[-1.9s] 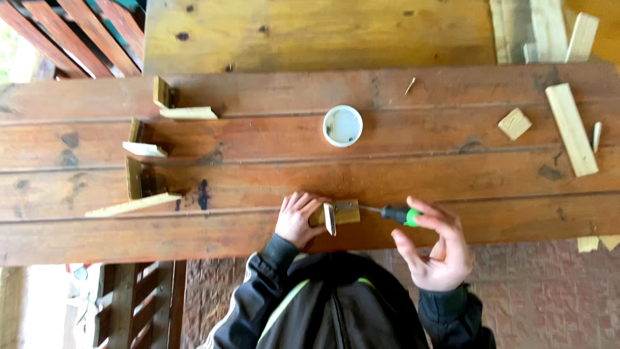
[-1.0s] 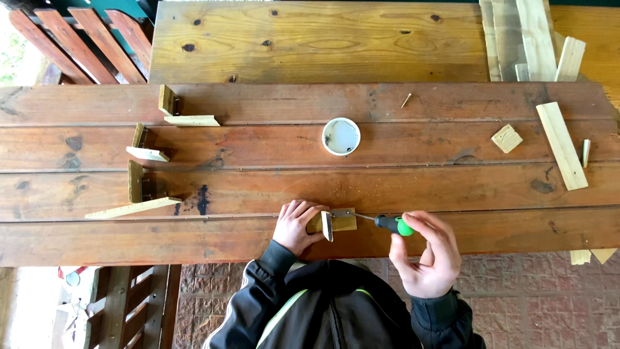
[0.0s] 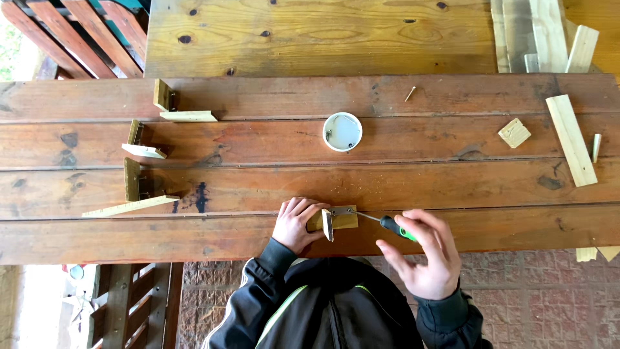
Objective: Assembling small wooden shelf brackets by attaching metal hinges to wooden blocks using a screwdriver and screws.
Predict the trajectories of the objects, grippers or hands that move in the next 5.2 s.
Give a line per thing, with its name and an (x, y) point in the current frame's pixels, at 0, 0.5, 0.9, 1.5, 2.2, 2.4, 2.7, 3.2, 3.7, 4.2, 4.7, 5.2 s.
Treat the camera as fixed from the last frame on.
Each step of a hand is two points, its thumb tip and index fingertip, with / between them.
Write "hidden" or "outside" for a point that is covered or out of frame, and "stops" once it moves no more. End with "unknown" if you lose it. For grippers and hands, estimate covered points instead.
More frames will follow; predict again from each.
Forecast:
green and black screwdriver: (387, 222) (389, 224) (425, 210) (393, 208) stops
short wooden block: (337, 219) (337, 219) (337, 219) (337, 219) (338, 220) (337, 218) (334, 219) (360, 217) (477, 160) (472, 159) stops
short wooden block: (327, 225) (326, 225) (326, 225) (327, 225) (329, 226) (328, 224) (321, 224) (293, 219) (318, 219) (343, 230) (353, 202) (345, 211)
metal L-shaped bracket: (336, 212) (335, 212) (335, 213) (335, 214) (337, 213) (336, 213) (329, 213) (313, 200) (353, 224) (354, 264) (341, 228) (329, 223)
small screw: (349, 210) (349, 210) (354, 188) hidden hidden hidden hidden hidden hidden hidden hidden hidden
left hand: (326, 234)/(326, 208) (327, 234)/(326, 209) (325, 233)/(326, 209) (326, 233)/(324, 208) (325, 233)/(325, 209) (325, 232)/(325, 208) (328, 234)/(325, 207) (320, 231)/(309, 199) (346, 251)/(337, 217) (325, 262)/(363, 239) (321, 227)/(324, 220) (327, 237)/(327, 203)
right hand: (373, 237)/(391, 213) (390, 227)/(385, 213) (432, 218)/(444, 215) (354, 222)/(358, 209) (348, 147)/(349, 147) (353, 146)/(352, 141) (353, 231)/(352, 201) (371, 237)/(380, 207) (464, 176)/(490, 165) (356, 245)/(346, 233) (351, 221)/(352, 215) (339, 224)/(343, 226)

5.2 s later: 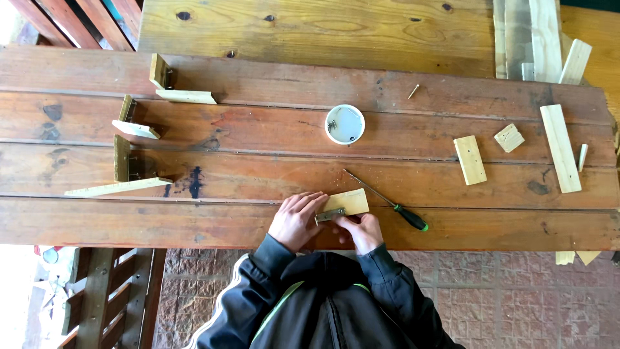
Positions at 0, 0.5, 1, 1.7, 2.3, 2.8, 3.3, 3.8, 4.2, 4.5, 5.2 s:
green and black screwdriver: (391, 203) (390, 202) (401, 197) (350, 201) (344, 198) (319, 200) (302, 206) (298, 210) (307, 225) (316, 226) (326, 224)
short wooden block: (342, 205) (330, 205) stops
small screw: (340, 211) (328, 211) stops
left hand: (323, 230)/(325, 196) (312, 227)/(315, 201) (319, 216)/(315, 212) stops
right hand: (335, 218)/(338, 220) (395, 213)/(406, 206) (407, 211)/(423, 200) (358, 196)/(384, 183) (352, 204)/(384, 185) (328, 197)/(339, 196) (333, 210)/(357, 192) (337, 207)/(347, 183) (337, 217)/(347, 195) (353, 217)/(359, 198) (337, 218)/(356, 202)

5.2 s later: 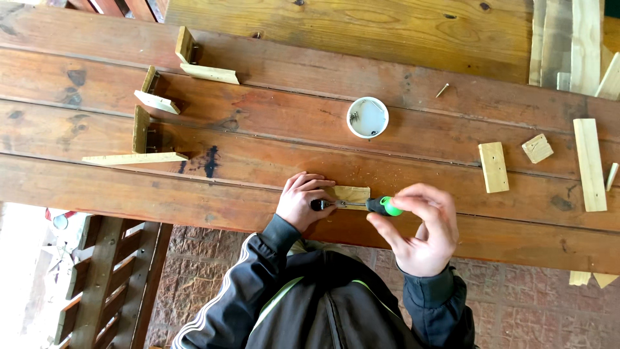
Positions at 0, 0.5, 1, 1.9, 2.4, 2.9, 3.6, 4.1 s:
green and black screwdriver: (373, 205) (369, 203) (376, 189) (359, 195) (377, 215) (387, 225) (407, 210) (396, 203)
small screw: (342, 204) (342, 203) (342, 203) (343, 204) (344, 205) (343, 205) (355, 186) hidden
right hand: (362, 208)/(385, 193) (361, 208)/(371, 188) (368, 185)/(387, 159) (349, 194)/(349, 170) (375, 219)/(367, 205) (384, 233)/(390, 216) (424, 228)/(422, 219) (402, 221)/(403, 206)

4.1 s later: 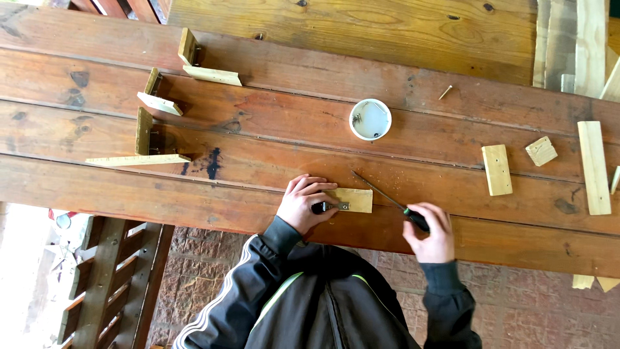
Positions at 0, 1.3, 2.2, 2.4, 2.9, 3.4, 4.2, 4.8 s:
green and black screwdriver: (399, 206) (385, 190) (418, 202) (423, 199) (371, 206) (352, 204) (338, 212) (339, 215)
left hand: (336, 208)/(335, 204) (338, 209)/(337, 203) (323, 213)/(326, 205) (328, 213)/(327, 200) stops
right hand: (405, 223)/(406, 208) (374, 135)/(380, 122) (429, 213)/(444, 197) (437, 200)/(450, 188) (375, 206)/(377, 193) (351, 210)/(354, 182) (333, 221)/(333, 193) (338, 222)/(341, 184)

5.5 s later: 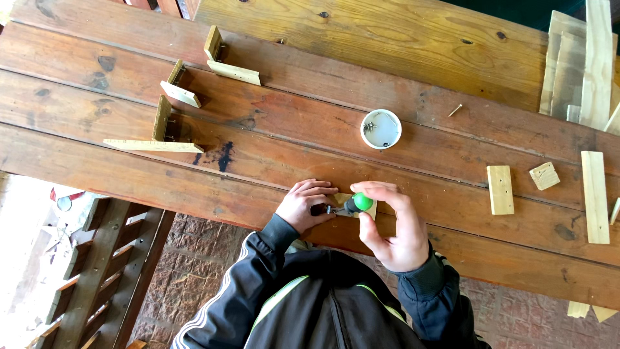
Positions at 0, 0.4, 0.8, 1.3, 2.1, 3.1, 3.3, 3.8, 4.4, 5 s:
green and black screwdriver: hidden hidden hidden hidden hidden hidden hidden (370, 184) (404, 191) (403, 197)
right hand: (354, 213)/(356, 186) (349, 210)/(345, 197) (352, 214)/(339, 197) (365, 206)/(381, 176) (342, 206)/(341, 188) (347, 213)/(345, 186) (343, 213)/(344, 190) (384, 195)/(386, 164) (421, 211)/(422, 194) (333, 210)/(337, 204)

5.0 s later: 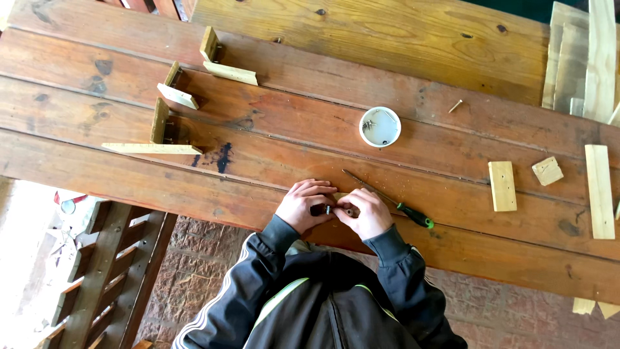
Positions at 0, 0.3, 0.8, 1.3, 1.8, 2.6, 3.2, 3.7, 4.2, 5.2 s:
short wooden block: (346, 201) (348, 204) (353, 205) (350, 205) (352, 206) (345, 203) (352, 207) (351, 207) (405, 215) (504, 191)
metal L-shaped bracket: (329, 209) (334, 210) (335, 211) (336, 212) (337, 216) (328, 206) (312, 91) stops
left hand: (336, 214)/(332, 206) (336, 213)/(332, 205) (336, 215)/(333, 206) (334, 219)/(332, 202) (328, 207)/(328, 199) (317, 191)/(316, 183) (331, 213)/(323, 208) (330, 229)/(337, 186) (341, 221)/(342, 199) (351, 210)/(339, 169)
right hand: (334, 210)/(337, 204) (356, 184)/(355, 182) (385, 137)/(385, 137) (351, 224)/(352, 204) (352, 217)/(350, 216) (344, 214)/(339, 212) (329, 100)/(329, 95) (357, 222)/(361, 198) (402, 237)/(415, 220) (480, 205)/(518, 192)

